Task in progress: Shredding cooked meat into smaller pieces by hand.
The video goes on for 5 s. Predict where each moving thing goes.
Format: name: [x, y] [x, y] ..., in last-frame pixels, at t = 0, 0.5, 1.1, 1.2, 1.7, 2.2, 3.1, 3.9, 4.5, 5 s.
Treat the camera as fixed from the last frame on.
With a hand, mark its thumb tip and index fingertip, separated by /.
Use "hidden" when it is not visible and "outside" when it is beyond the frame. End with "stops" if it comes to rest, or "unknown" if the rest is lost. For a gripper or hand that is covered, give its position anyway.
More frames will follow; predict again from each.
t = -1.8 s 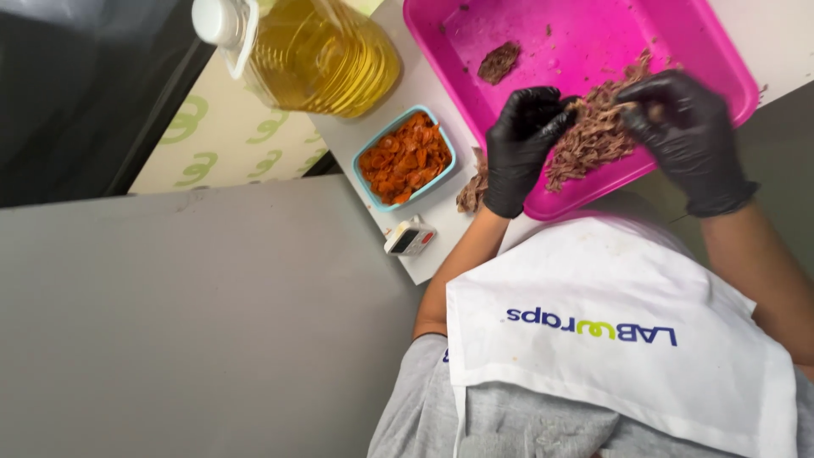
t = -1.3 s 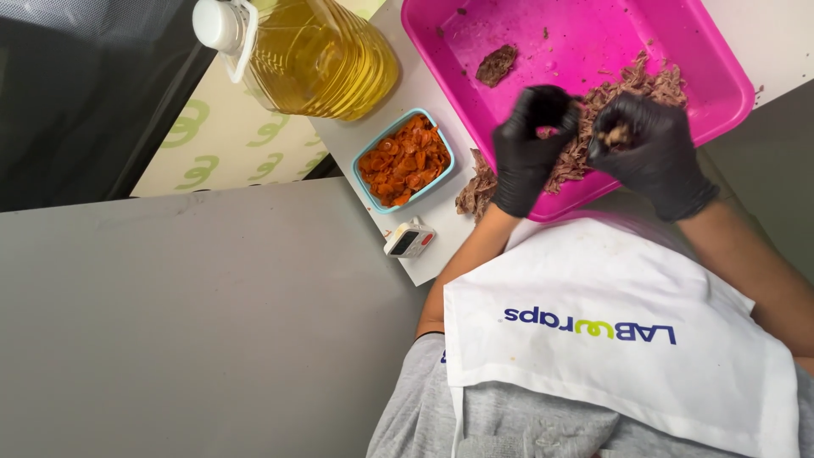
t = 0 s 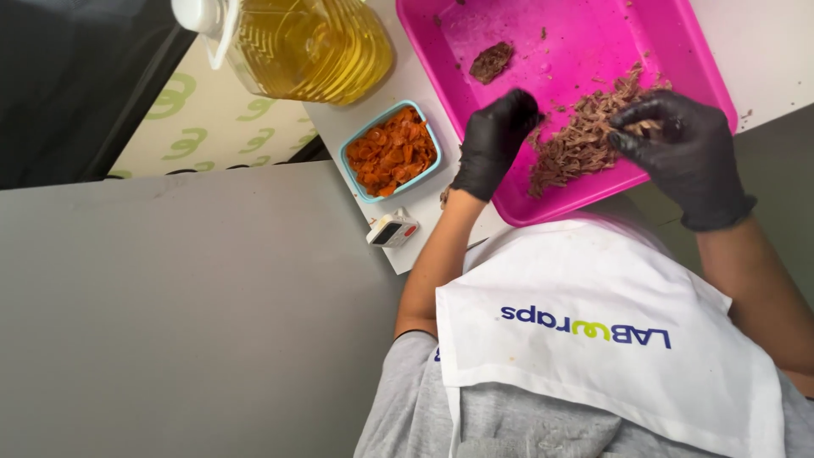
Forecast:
light brown piece of cooked meat: [644, 127] [620, 128] [598, 120] [594, 117] [599, 117] [591, 121] [587, 113] [585, 110] [581, 111] [593, 103]
left hand: [537, 111]/[536, 99] [567, 147]/[575, 130] [564, 136]/[561, 111] [572, 138]/[571, 107] [593, 152]/[594, 128] [581, 139]/[582, 125] [572, 129]/[574, 102] [577, 113]/[565, 96] [569, 123]/[563, 105] [562, 120]/[552, 114]
right hand: [615, 142]/[623, 128] [595, 143]/[600, 130] [590, 124]/[581, 90] [592, 123]/[581, 90] [614, 110]/[611, 77] [597, 122]/[604, 100] [591, 118]/[603, 104] [589, 126]/[595, 124] [585, 132]/[591, 106] [597, 110]/[601, 104]

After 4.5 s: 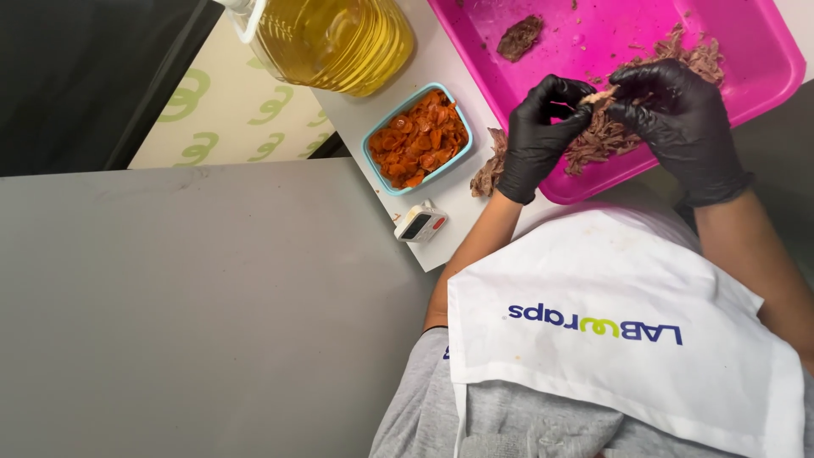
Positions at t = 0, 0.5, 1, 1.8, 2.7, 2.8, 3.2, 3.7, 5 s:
left hand: [589, 110]/[582, 92] [580, 107]/[570, 101] [582, 103]/[595, 91] [585, 111]/[593, 87] [584, 107]/[594, 87] [590, 110]/[596, 93] [602, 117]/[599, 94] [592, 113]/[602, 87] [602, 130]/[610, 115]
right hand: [603, 119]/[609, 91] [616, 95]/[621, 89] [618, 96]/[622, 83] [625, 107]/[630, 100] [617, 111]/[619, 102] [611, 113]/[619, 106] [608, 120]/[613, 114] [636, 129]/[643, 112] [641, 79]/[650, 83]

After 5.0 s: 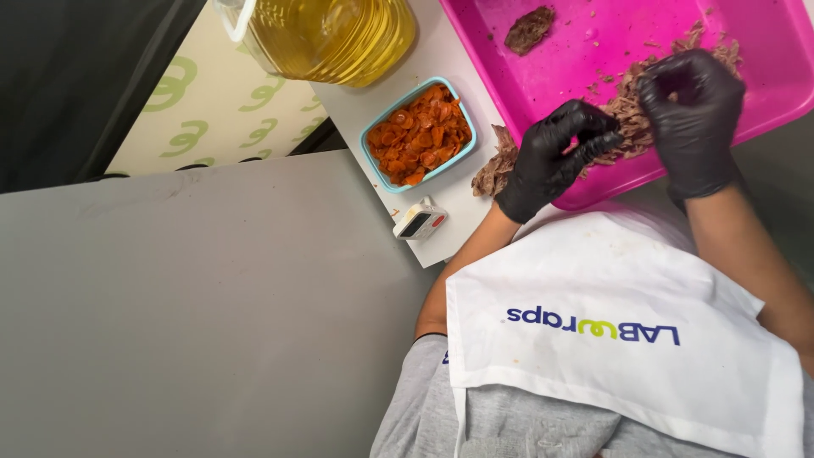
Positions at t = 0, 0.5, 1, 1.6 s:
dark brown chunk of cooked meat: [529, 29] [530, 36] [607, 79] [591, 95]
left hand: [608, 136]/[616, 122] [560, 58]/[566, 38] [592, 97]/[596, 58] [578, 90]/[588, 69]
right hand: [647, 85]/[656, 89] [653, 135]/[653, 129] [602, 92]/[609, 52] [594, 100]/[606, 88]

